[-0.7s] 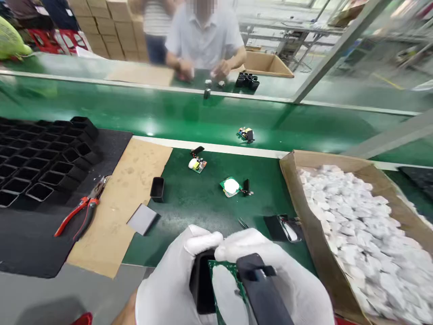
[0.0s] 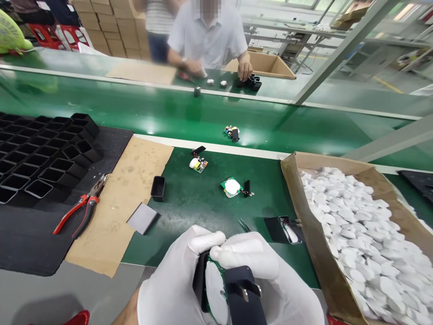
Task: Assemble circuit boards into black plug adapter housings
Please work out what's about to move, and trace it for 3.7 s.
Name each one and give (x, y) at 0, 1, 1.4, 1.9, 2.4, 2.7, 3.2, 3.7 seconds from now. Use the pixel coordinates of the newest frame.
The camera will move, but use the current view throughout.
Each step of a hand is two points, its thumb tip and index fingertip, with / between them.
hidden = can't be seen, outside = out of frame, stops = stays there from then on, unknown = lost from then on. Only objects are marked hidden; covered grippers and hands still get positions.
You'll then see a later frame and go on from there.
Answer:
black adapter housing: (202, 282) (198, 276) (196, 274) (194, 274) (196, 273) (199, 272) (202, 273) (200, 242)
circuit board with black plug cap: hidden (214, 281) (211, 280) (208, 278) (207, 278) (207, 273) (211, 269) (210, 232)
left hand: (223, 295)/(221, 237) (217, 252)/(217, 248) (211, 232)/(198, 255) (210, 231)/(192, 254) (226, 289)/(221, 261) (227, 290)/(225, 246) (244, 301)/(224, 251) (203, 241)/(196, 211)

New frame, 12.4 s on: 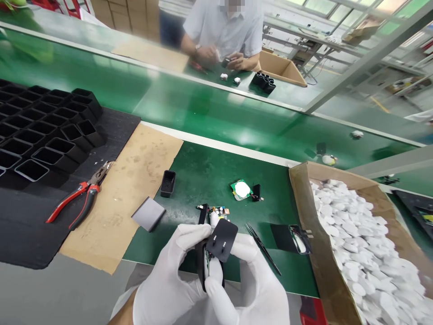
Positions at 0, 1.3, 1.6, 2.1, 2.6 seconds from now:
black adapter housing: (203, 264) (199, 257) (224, 241) (246, 251) (238, 243)
circuit board with black plug cap: (216, 214) (216, 214) (216, 214) (219, 220) (209, 201)
circuit board with black plug cap: hidden (215, 243) (222, 244) (232, 244) (241, 244)
left hand: (214, 269)/(210, 230) (212, 258)/(210, 226) (218, 261)/(198, 225) (208, 233)/(219, 222) (204, 225)/(217, 209)

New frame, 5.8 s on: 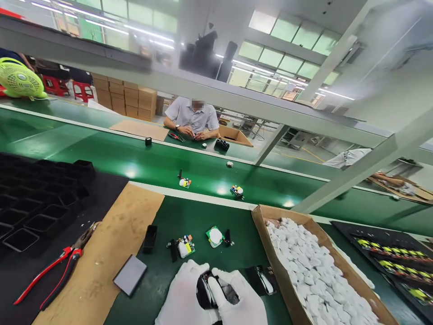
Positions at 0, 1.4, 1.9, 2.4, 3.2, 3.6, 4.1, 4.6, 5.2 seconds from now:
black adapter housing: (206, 291) (209, 287) (207, 288) (205, 288) (196, 292) (210, 283) (201, 289) (209, 282) (212, 294)
circuit board with black plug cap: (237, 191) (237, 191) (214, 187) (199, 185) (182, 198) stops
left hand: (213, 302)/(210, 271) (191, 246)/(193, 227) (213, 190)/(213, 182) (197, 188)/(194, 182) (194, 289)/(201, 278) (176, 281)/(181, 274) (166, 274)/(172, 268) (169, 276)/(174, 272) (165, 275)/(171, 272)
right hand: (213, 279)/(212, 276) (214, 293)/(209, 281) unknown

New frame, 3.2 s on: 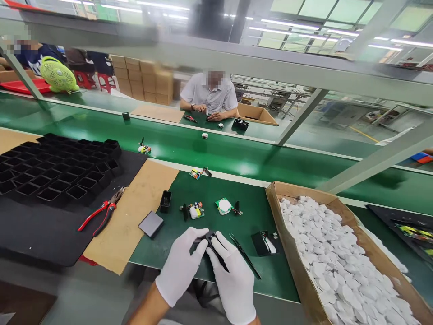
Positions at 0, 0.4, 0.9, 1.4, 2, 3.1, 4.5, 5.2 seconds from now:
black adapter housing: (205, 243) (216, 235) (210, 242) (215, 235) (219, 245) (215, 240) (204, 262) (200, 251)
circuit board with black plug cap: hidden hidden (216, 242) hidden hidden (220, 239) (209, 262) (206, 249)
left hand: (203, 240)/(210, 234) (188, 232)/(193, 229) (180, 226)/(185, 224) (182, 227)/(187, 227) (179, 227)/(185, 226) (186, 234)/(190, 228) (212, 268)/(198, 225) (195, 251)/(192, 222)
right hand: (214, 249)/(213, 238) (221, 240)/(220, 230) (213, 242)/(212, 234) (222, 236)/(221, 229) (222, 240)/(217, 235) (215, 241)/(214, 235) (244, 265)/(233, 266) (212, 259)/(215, 248)

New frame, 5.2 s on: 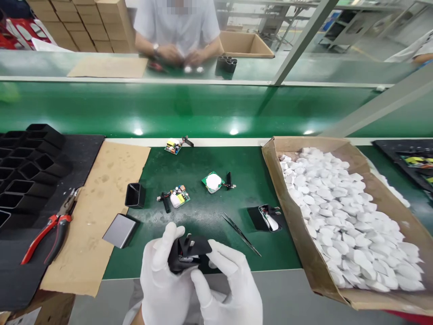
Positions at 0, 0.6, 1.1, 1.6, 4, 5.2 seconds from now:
black adapter housing: (185, 256) (175, 250) (175, 260) (174, 287) (175, 116) (175, 116)
circuit board with black plug cap: (177, 197) (177, 197) (177, 197) (177, 197) (191, 197) (188, 310)
circuit board with black plug cap: (193, 252) (181, 246) (181, 254) (181, 282) (176, 111) (176, 111)
black adapter housing: (135, 195) (135, 195) (135, 195) (135, 195) (135, 195) (173, 290)
left hand: (181, 251)/(167, 223) (170, 248)/(162, 219) (171, 258)/(160, 228) (174, 277)/(161, 247) unknown
right hand: (201, 265)/(204, 249) (190, 254)/(190, 252) (190, 263)/(194, 258) (192, 296)/(187, 285) (184, 201)/(185, 184) (178, 313)/(189, 283)

